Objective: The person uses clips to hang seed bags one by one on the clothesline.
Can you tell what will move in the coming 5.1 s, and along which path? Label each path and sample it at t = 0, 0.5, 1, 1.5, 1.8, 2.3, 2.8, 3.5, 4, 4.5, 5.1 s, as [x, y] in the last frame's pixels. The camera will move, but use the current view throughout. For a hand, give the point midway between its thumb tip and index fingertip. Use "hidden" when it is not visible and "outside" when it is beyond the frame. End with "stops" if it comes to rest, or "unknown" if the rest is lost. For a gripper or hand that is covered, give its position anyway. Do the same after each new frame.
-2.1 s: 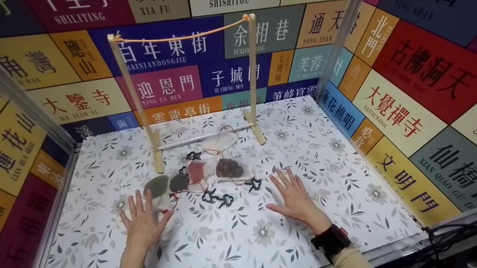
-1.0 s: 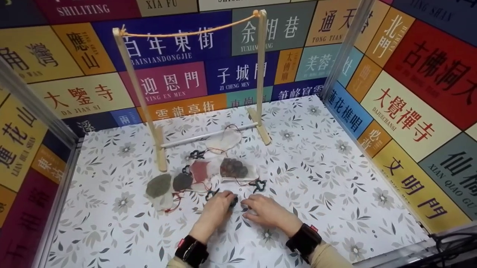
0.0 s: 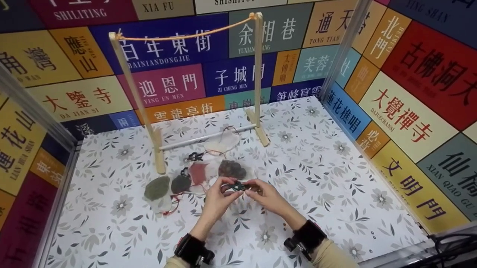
mesh bag of large brown seeds: [233, 170] [233, 170] [229, 169] [230, 170] [240, 169] [216, 152] [172, 102] [160, 74] [163, 68] [160, 80] [162, 80]
dark green plastic clip: [238, 186] [252, 176] [258, 154] [250, 135] [245, 124] [231, 105] [196, 70] [165, 37] [163, 48] [160, 61] [160, 65]
left hand: [243, 183] [246, 177] [251, 172] [252, 175] [247, 164] [217, 132] [170, 83] [153, 56] [153, 48] [150, 62] [164, 84]
right hand: [249, 184] [264, 173] [270, 150] [263, 131] [259, 120] [243, 102] [209, 68] [175, 34] [170, 41] [171, 56] [211, 99]

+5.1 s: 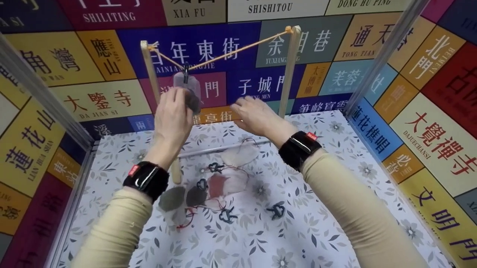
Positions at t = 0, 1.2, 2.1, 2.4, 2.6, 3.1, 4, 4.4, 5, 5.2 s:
mesh bag of red seeds: [223, 184] [223, 184] [223, 184] [223, 184] [223, 184] [223, 184] [223, 184] [220, 183] [231, 189] [231, 174]
dark green plastic clip: [227, 216] [233, 217] [241, 218] [241, 219] [241, 218] [243, 219] [248, 197] [252, 187] [253, 180] [256, 172]
left hand: [192, 98] [234, 213] [248, 218] [247, 218] [247, 218] [250, 218] [249, 189] [242, 186] [237, 178] [232, 166]
right hand: [238, 114] [250, 216] [251, 214] [252, 215] [252, 215] [254, 215] [259, 193] [266, 183] [267, 175] [270, 166]

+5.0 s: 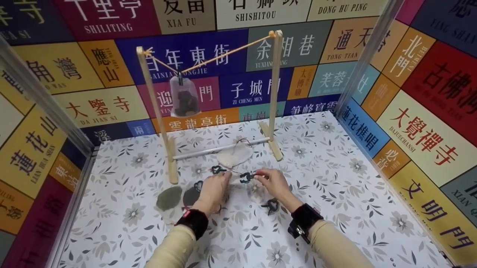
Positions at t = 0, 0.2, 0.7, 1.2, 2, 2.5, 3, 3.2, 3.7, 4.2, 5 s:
mesh bag of red seeds: [226, 186] [224, 172] [211, 136] [206, 104] [210, 89] [206, 95] [210, 92] stops
dark green plastic clip: [246, 177] [248, 169] [245, 114] [223, 70] [210, 68] [210, 75] stops
dark green plastic clip: [271, 206] [271, 206] [271, 206] [271, 206] [271, 206] [271, 206] [271, 206] [271, 206] [271, 206] [265, 204] [247, 201]
left hand: [230, 175] [225, 163] [208, 122] [201, 87] [199, 71] [201, 78] [213, 113] [219, 138] [247, 190] [257, 207] [255, 198]
right hand: [259, 172] [261, 162] [257, 111] [235, 67] [216, 58] [215, 69] [237, 94] [250, 115] [275, 177] [270, 204] [255, 199]

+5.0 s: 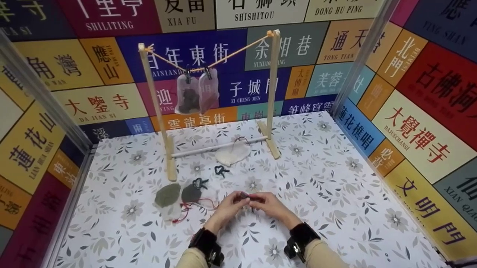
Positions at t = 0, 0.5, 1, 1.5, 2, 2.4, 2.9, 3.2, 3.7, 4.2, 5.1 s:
mesh bag of black seeds: [193, 195] [193, 195] [193, 195] [193, 195] [193, 195] [191, 194] [189, 193] [191, 194] [194, 179] [208, 158] [230, 106]
dark green plastic clip: [244, 197] [244, 196] [248, 200] [246, 203] [246, 203] [245, 203] [243, 202] [244, 200] [251, 173] [251, 126] [237, 55]
left hand: [253, 194] [252, 191] [255, 200] [255, 202] [234, 199] [213, 198] [210, 197] [209, 198] [199, 170] [209, 141] [227, 86]
right hand: [253, 196] [257, 190] [255, 194] [256, 198] [256, 195] [256, 195] [253, 195] [254, 191] [263, 166] [260, 118] [244, 48]

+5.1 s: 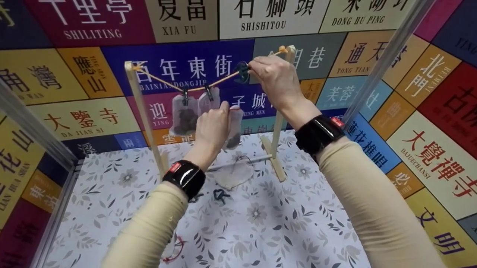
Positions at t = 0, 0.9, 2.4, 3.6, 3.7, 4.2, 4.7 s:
mesh bag of black seeds: [233, 128] [229, 106] [239, 106] [235, 107] stops
dark green plastic clip: [243, 72] [238, 82] stops
dark green plastic clip: [195, 197] [195, 197] [195, 197] [193, 187] [194, 189] [207, 213] [221, 217]
left hand: [231, 109] [226, 84] [231, 109] [202, 202] [202, 206] [210, 223] [228, 230]
right hand: [253, 67] [247, 74] [252, 94] [235, 232] [236, 235] [236, 226] [237, 227]

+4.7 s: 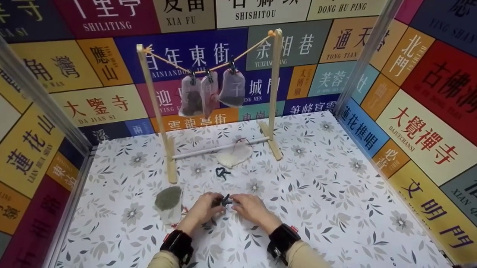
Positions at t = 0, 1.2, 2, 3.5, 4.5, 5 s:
mesh bag of green seeds: [169, 203] [169, 203] [168, 196] [169, 90] [177, 90] [186, 96]
dark green plastic clip: [224, 200] [226, 195] [235, 184] [187, 62] [179, 68] [186, 71]
left hand: [228, 200] [219, 193] [184, 200] [163, 76] [172, 72] [175, 82]
right hand: [237, 197] [236, 189] [242, 182] [196, 59] [189, 66] [203, 73]

